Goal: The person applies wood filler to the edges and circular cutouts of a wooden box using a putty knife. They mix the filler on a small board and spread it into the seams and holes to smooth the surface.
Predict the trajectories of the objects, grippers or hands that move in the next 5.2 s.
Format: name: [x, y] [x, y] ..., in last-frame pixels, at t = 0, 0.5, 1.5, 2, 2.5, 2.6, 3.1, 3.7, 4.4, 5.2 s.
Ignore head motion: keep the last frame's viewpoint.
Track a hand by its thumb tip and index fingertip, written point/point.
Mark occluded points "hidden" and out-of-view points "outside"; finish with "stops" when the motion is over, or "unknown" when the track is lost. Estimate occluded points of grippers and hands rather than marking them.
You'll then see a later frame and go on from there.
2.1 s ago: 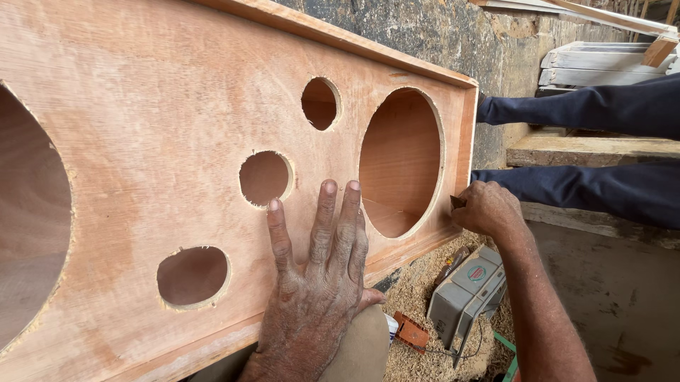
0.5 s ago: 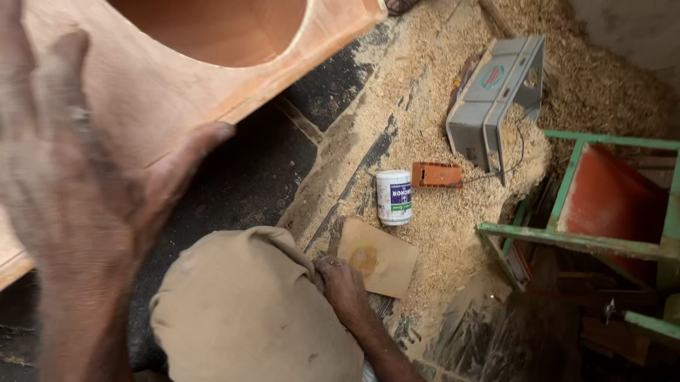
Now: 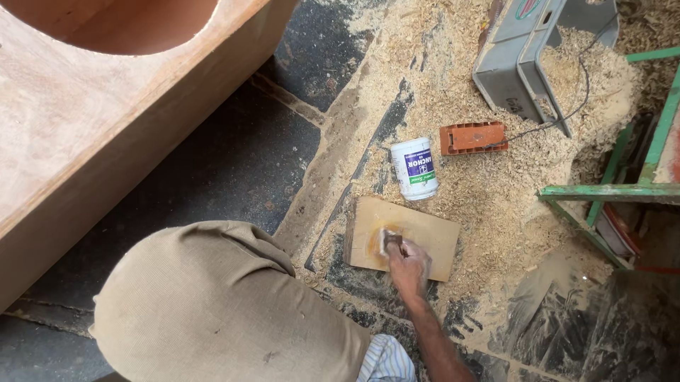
small metal putty knife blade: [391, 241] [367, 261] [367, 226] [367, 207] [269, 182] [237, 175] outside outside outside outside
right hand: [389, 248]/[390, 238] [368, 262]/[369, 253] [303, 211]/[307, 202] [366, 215]/[368, 208] [371, 232]/[367, 226] [369, 219]/[365, 213] outside outside outside outside

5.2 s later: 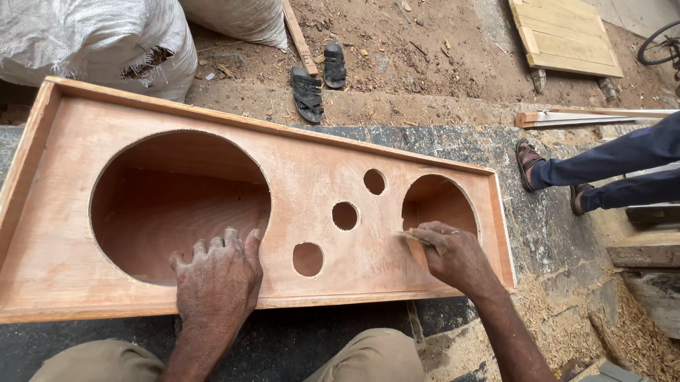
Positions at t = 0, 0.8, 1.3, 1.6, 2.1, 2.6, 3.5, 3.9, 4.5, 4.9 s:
small metal putty knife blade: [415, 238] [412, 207] [371, 187] [324, 219] [369, 210] [385, 217] [394, 219] [381, 235] [362, 258] [375, 232]
right hand: [427, 235]/[414, 226] [420, 222]/[414, 206] [374, 201]/[365, 187] [340, 223]/[334, 216] [387, 223]/[368, 214] [401, 214]/[377, 206] [413, 220]/[394, 214] [395, 225]/[354, 208] [371, 254]/[344, 217] [369, 232]/[365, 221]

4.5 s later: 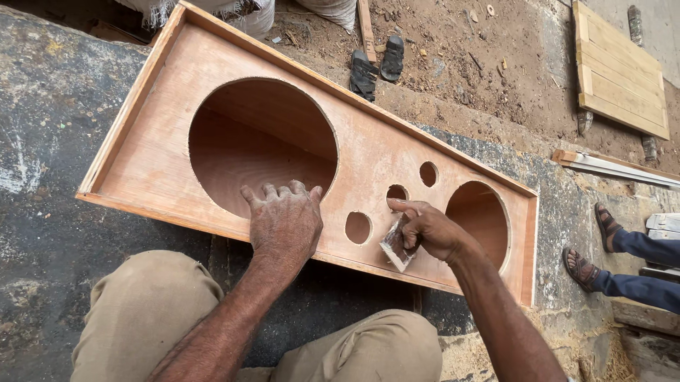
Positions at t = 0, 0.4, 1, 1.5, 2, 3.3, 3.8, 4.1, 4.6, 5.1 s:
small metal putty knife blade: [399, 244] [421, 222] [411, 221] [411, 214] [382, 216] [391, 202] [401, 183] [421, 253] [374, 222] [396, 214]
left hand: [319, 195]/[293, 196] [319, 196]/[293, 195] [320, 193]/[295, 190] [319, 196]/[295, 192] [321, 195]/[296, 191] [325, 201]/[301, 193] [328, 200]/[305, 199] [331, 199]/[310, 194] [334, 163]/[317, 166] [323, 166]/[306, 157]
right hand: [411, 242]/[390, 203] [415, 220]/[413, 210] [411, 221]/[409, 213] [417, 230]/[411, 218] [395, 224]/[387, 213] [397, 199]/[391, 196] [414, 188]/[407, 178] [429, 249]/[420, 241] [386, 240]/[373, 223] [394, 225]/[393, 218]

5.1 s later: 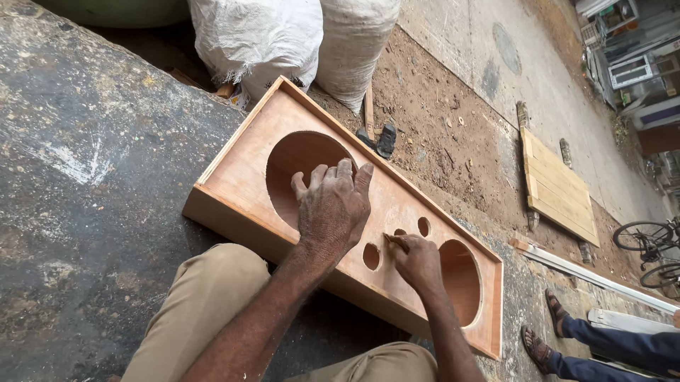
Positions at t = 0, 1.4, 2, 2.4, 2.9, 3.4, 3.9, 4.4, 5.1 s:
small metal putty knife blade: [393, 240] hidden [397, 282] [393, 294] [377, 263] [369, 267] [374, 259] [384, 258] [399, 256]
left hand: [367, 175]/[347, 173] [366, 165]/[349, 170] [359, 161]/[346, 172] [362, 161]/[347, 169] [364, 161]/[348, 170] [362, 165]/[346, 173] [348, 152]/[348, 162] [356, 125]/[349, 134] [360, 99]/[341, 97]
right hand: [391, 249]/[390, 243] [409, 263]/[373, 248] [401, 284]/[375, 258] [398, 292]/[368, 259] [385, 276]/[377, 267] [385, 278]/[372, 270] [370, 264]/[368, 265] [368, 214]/[357, 220] [400, 253]/[401, 245]

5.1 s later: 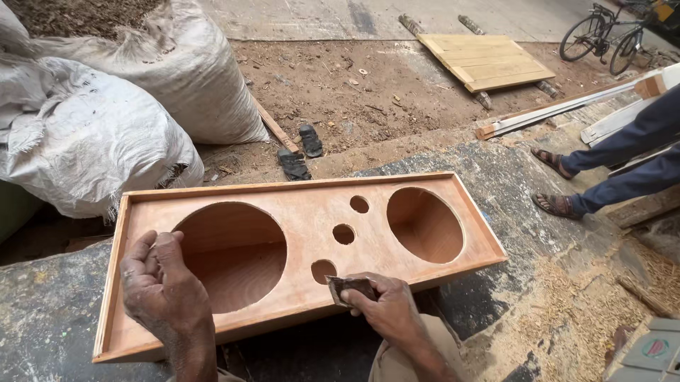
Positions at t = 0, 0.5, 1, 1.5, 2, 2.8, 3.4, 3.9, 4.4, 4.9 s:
small metal putty knife blade: [350, 290] [412, 221] [396, 215] [396, 204] [423, 206] [381, 215] hidden hidden [378, 292] [347, 288]
left hand: [172, 230]/[168, 231] [301, 257]/[268, 247] [303, 258]/[270, 248] [302, 257]/[271, 247] [301, 254]/[269, 247] [303, 256]/[272, 247] [305, 250]/[275, 242] [295, 254]/[270, 246] [300, 238]/[272, 214] [268, 251]/[241, 227]
right hand: [347, 288]/[347, 277] [413, 224]/[410, 214] [406, 214]/[398, 207] [405, 206]/[394, 201] [418, 208]/[416, 202] [386, 209]/[385, 206] [367, 190]/[366, 194] [340, 218]/[339, 219] [376, 291]/[380, 291] [355, 293]/[350, 289]

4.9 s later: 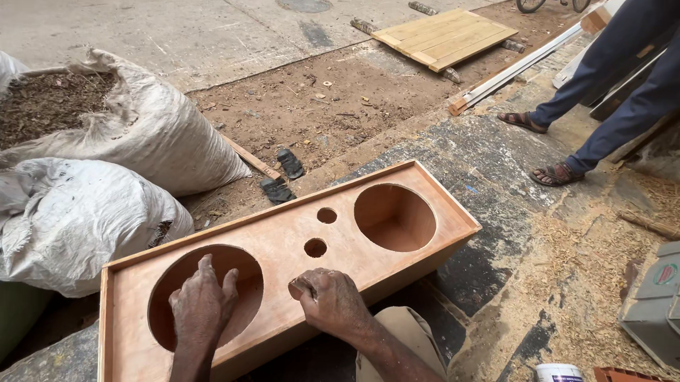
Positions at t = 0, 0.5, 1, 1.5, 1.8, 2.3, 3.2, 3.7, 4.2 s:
small metal putty knife blade: [299, 288] [300, 285] [381, 226] [444, 181] [429, 162] [420, 153] [416, 152] [434, 189] [430, 187]
left hand: [233, 274]/[205, 259] [237, 281]/[210, 266] [240, 279]/[210, 261] [313, 269]/[283, 252] [314, 275]/[284, 259] [311, 287]/[282, 271] [311, 283]/[281, 269] [309, 283]/[279, 271] [307, 279]/[278, 269]
right hand: [305, 289]/[303, 288] [300, 288]/[302, 288] [301, 288]/[302, 288] [447, 184]/[445, 175] [433, 161]/[432, 157] [424, 158]/[429, 157] [421, 156]/[415, 152] [442, 184]/[432, 184] [438, 183]/[431, 186]

